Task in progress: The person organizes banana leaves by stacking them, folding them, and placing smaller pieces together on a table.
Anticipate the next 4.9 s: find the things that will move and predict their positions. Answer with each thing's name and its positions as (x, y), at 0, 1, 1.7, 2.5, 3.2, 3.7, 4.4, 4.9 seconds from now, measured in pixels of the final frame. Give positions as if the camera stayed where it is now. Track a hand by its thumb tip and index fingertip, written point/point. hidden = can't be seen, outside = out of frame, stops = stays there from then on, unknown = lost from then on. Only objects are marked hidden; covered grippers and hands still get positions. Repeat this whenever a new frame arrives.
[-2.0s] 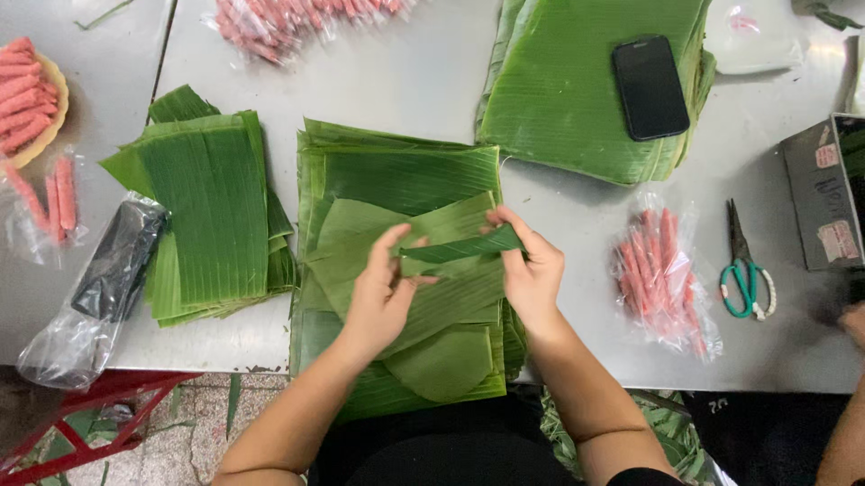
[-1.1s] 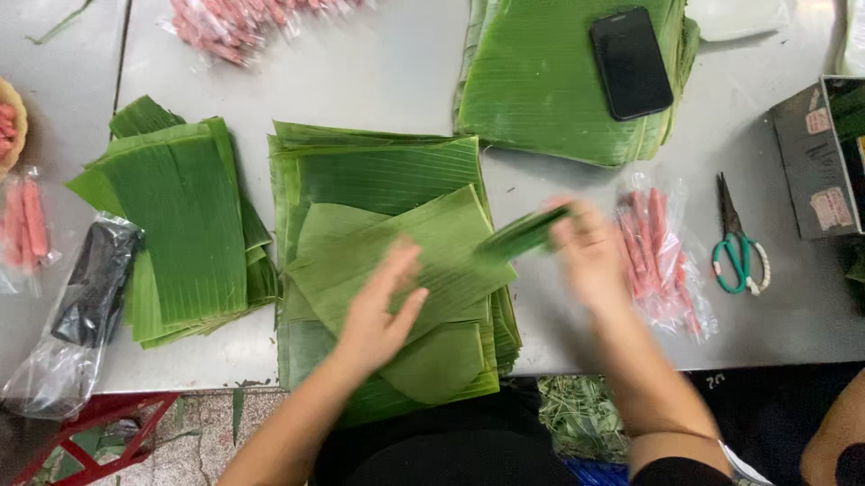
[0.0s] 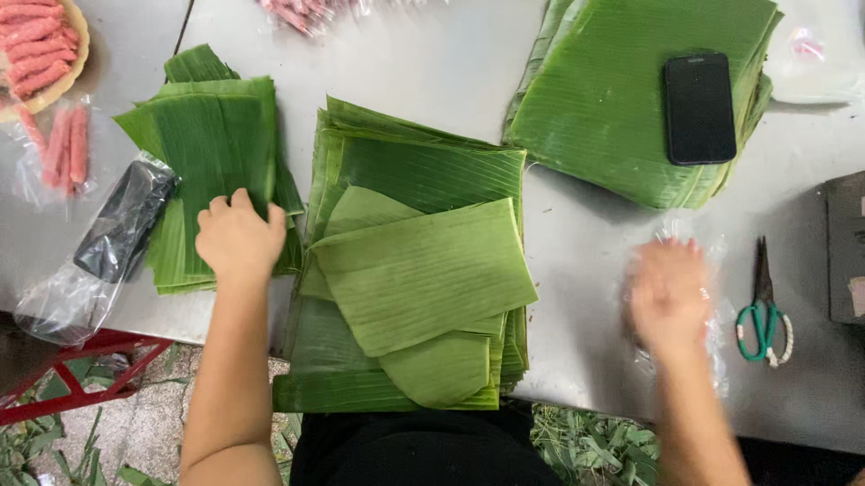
pale green rectangular banana leaf: (426, 274) (426, 274) (426, 274) (426, 274) (483, 261) (461, 261) (446, 240) (431, 256)
dark green rectangular banana leaf: (219, 165) (208, 155) (385, 269) (388, 262) (425, 272) (424, 273) (428, 250) (428, 256)
plastic-wrapped pink meat stick: hidden (680, 278) (704, 272) (414, 274) hidden hidden hidden hidden
left hand: (279, 207)/(240, 193) (215, 176)/(207, 176) (367, 336)/(385, 289) (385, 335)/(403, 289) (412, 291)/(414, 267) (396, 291)/(392, 279) (388, 255)/(380, 244) (381, 269)/(381, 261)
right hand: (646, 264)/(649, 270) (648, 311)/(674, 307) (699, 300)/(708, 295) (445, 329)/(434, 286) (445, 305)/(443, 285) (464, 290)/(463, 279) (480, 252)/(480, 231) (477, 258)/(480, 233)

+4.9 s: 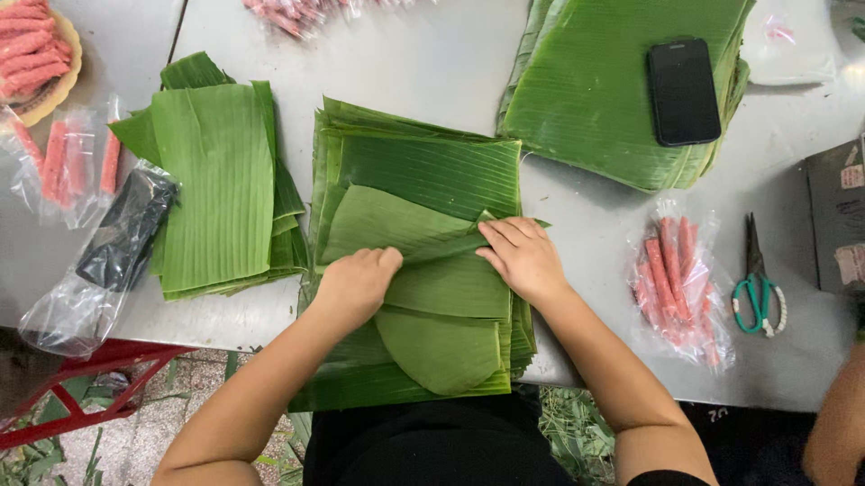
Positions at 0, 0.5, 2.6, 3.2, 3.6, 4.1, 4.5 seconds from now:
dark green rectangular banana leaf: (439, 248) (441, 230) hidden hidden hidden hidden hidden
light green ribbed banana leaf: (214, 186) (214, 186) (171, 120) (378, 224) (404, 235) (410, 248) (196, 116)
pale green wide banana leaf: (412, 243) (412, 243) (412, 243) (424, 288) (447, 272) (463, 262) (276, 199)
dark green banana leaf with a slit: hidden hidden hidden hidden hidden (450, 207) (433, 248)
left hand: (388, 270)/(387, 262) (391, 246)/(392, 234) (201, 214)/(194, 219) (348, 272)/(367, 247) (377, 262)/(386, 245) (435, 284)/(421, 270) (224, 173)/(214, 193)
right hand: (480, 253)/(482, 229) (486, 236)/(485, 203) (832, 213)/(846, 204) (477, 315)/(477, 307) (519, 270)/(521, 264) (506, 270)/(515, 257) (503, 273)/(516, 242)

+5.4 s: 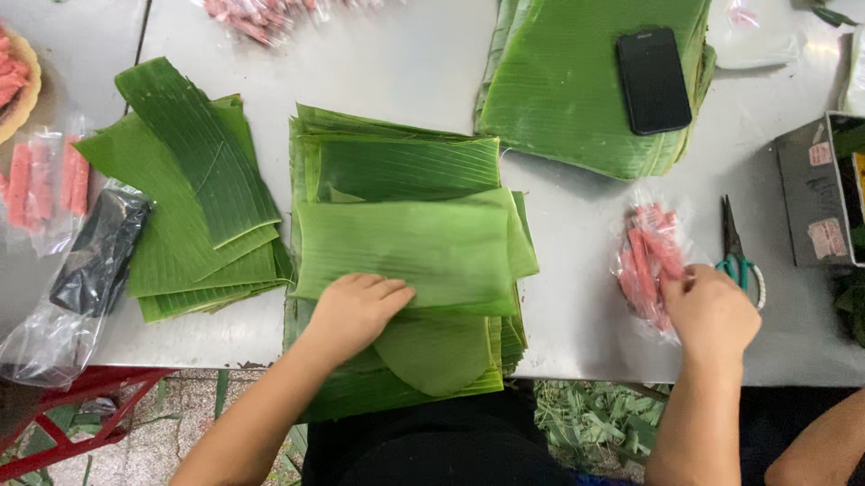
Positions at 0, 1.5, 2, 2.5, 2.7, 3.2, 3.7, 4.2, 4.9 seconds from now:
light green ribbed banana leaf: (403, 254) (420, 257) (428, 252) (426, 244) (426, 240) (402, 243) (411, 237) (413, 220) (417, 241)
pale green wide banana leaf: (518, 240) (474, 217) (467, 217) (457, 221) (453, 220) (468, 209) (459, 200) (456, 190) (424, 238)
left hand: (388, 308)/(406, 289) (398, 300)/(392, 289) (380, 282)/(390, 262) (376, 254)/(374, 250) (383, 255)/(380, 243) (378, 261)/(395, 237) (374, 262)/(394, 237) (369, 228)/(368, 222) (379, 279)/(378, 253)
right hand: (680, 277)/(691, 276) (471, 286)/(466, 275) (482, 268)/(470, 248) (474, 244)/(471, 228) (469, 244)/(463, 220) (421, 250)/(409, 233) (795, 193)/(789, 166) (456, 228)/(450, 199) (446, 240)/(447, 207)

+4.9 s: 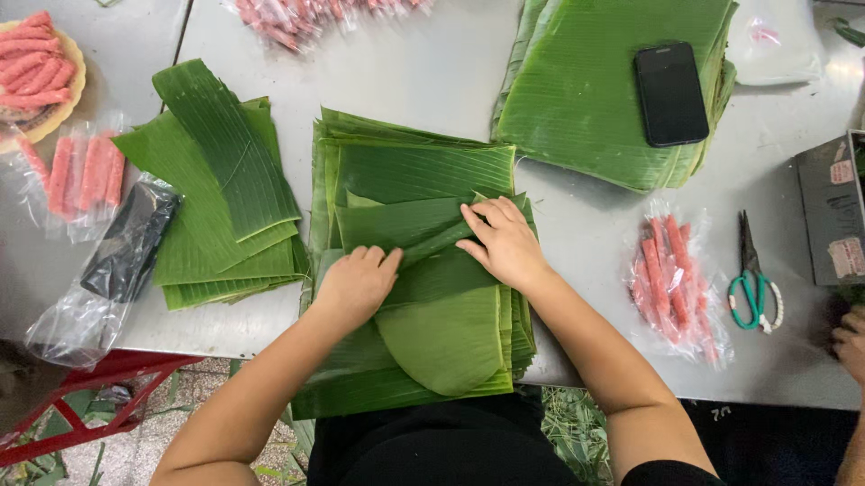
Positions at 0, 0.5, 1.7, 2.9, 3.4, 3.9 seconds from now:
light green ribbed banana leaf: (432, 243) (436, 235) (473, 241) hidden hidden hidden
pale green wide banana leaf: (439, 240) (440, 235) (474, 230) hidden hidden hidden
dark green banana leaf with a slit: (430, 263) (430, 263) (430, 263) (430, 263) (430, 263) (465, 237)
narrow dark green banana leaf strip: (230, 146) (230, 146) (230, 146) (210, 143) (291, 173) (289, 227)
left hand: (393, 279)/(394, 254) (379, 246)/(384, 240) (432, 233)/(439, 195) (266, 226)/(237, 207) (195, 213)/(186, 194) (289, 241)/(292, 209)
right hand: (461, 244)/(463, 210) (475, 242)/(477, 220) (530, 241)/(520, 210) outside (636, 244)/(630, 204) (572, 238)/(566, 235)

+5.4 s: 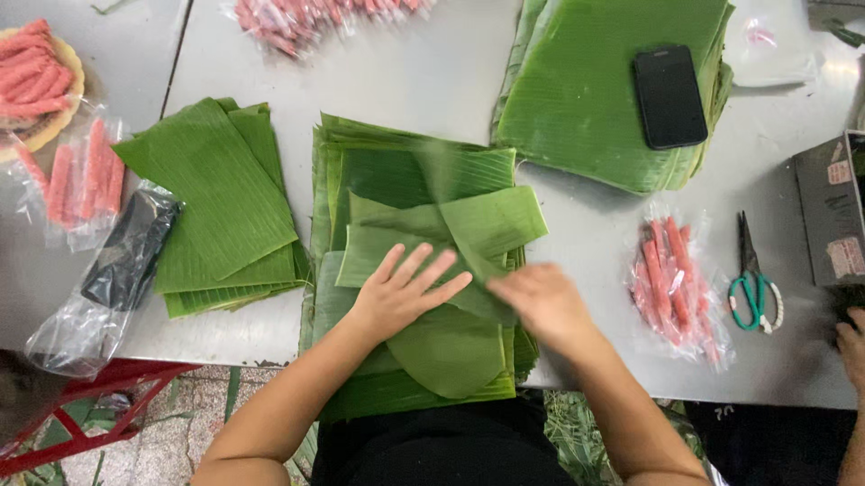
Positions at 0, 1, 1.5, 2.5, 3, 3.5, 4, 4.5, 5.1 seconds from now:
dark green banana leaf with a slit: (466, 229) (466, 229) (459, 239) (450, 228) (438, 240) (431, 243) (427, 240) (427, 238) (460, 246)
narrow dark green banana leaf strip: (439, 270) (429, 289) (440, 279) (429, 249) (426, 250) (428, 246) (424, 242) (428, 239) (464, 248)
left hand: (430, 285)/(462, 273) (407, 312)/(421, 289) (420, 290)/(410, 285) (390, 254)/(393, 247) (397, 269)/(388, 253) (380, 246)/(381, 241) (387, 247)/(385, 242) (380, 253)/(379, 248) (419, 268)/(425, 231)
right hand: (517, 299)/(495, 284) (664, 273)/(673, 275) (470, 294)/(471, 280) (471, 250)/(470, 236) (468, 254)/(464, 230) (465, 250)/(468, 225) (463, 251)/(463, 227) (483, 251)/(467, 219) (500, 236)/(502, 205)

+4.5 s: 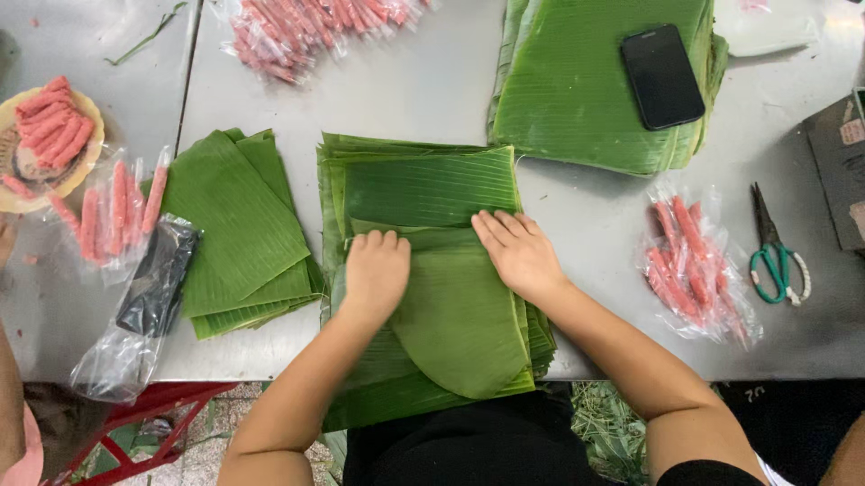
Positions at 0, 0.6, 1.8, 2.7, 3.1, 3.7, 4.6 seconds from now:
dark green banana leaf with a slit: (441, 239) (473, 244) hidden hidden hidden hidden hidden
narrow dark green banana leaf strip: (441, 239) (473, 244) hidden hidden hidden hidden hidden
pale rounded banana leaf piece: (457, 308) (457, 308) (457, 308) (457, 308) (465, 277) (516, 188) (505, 251)
medium green banana leaf sheet: (232, 213) (232, 213) (232, 213) (225, 191) (221, 152) (431, 291) (445, 274)
left hand: (397, 257)/(395, 252) (435, 267)/(438, 232) (290, 202)/(244, 182) (262, 197)/(228, 178) (233, 214)/(227, 202) (450, 318)/(441, 249) (410, 328)/(429, 288)
right hand: (497, 248)/(478, 218) (512, 231)/(511, 201) (821, 228)/(846, 223) (498, 286)/(500, 241) (506, 248)/(509, 222) (576, 199)/(610, 158) (682, 247)/(692, 251)

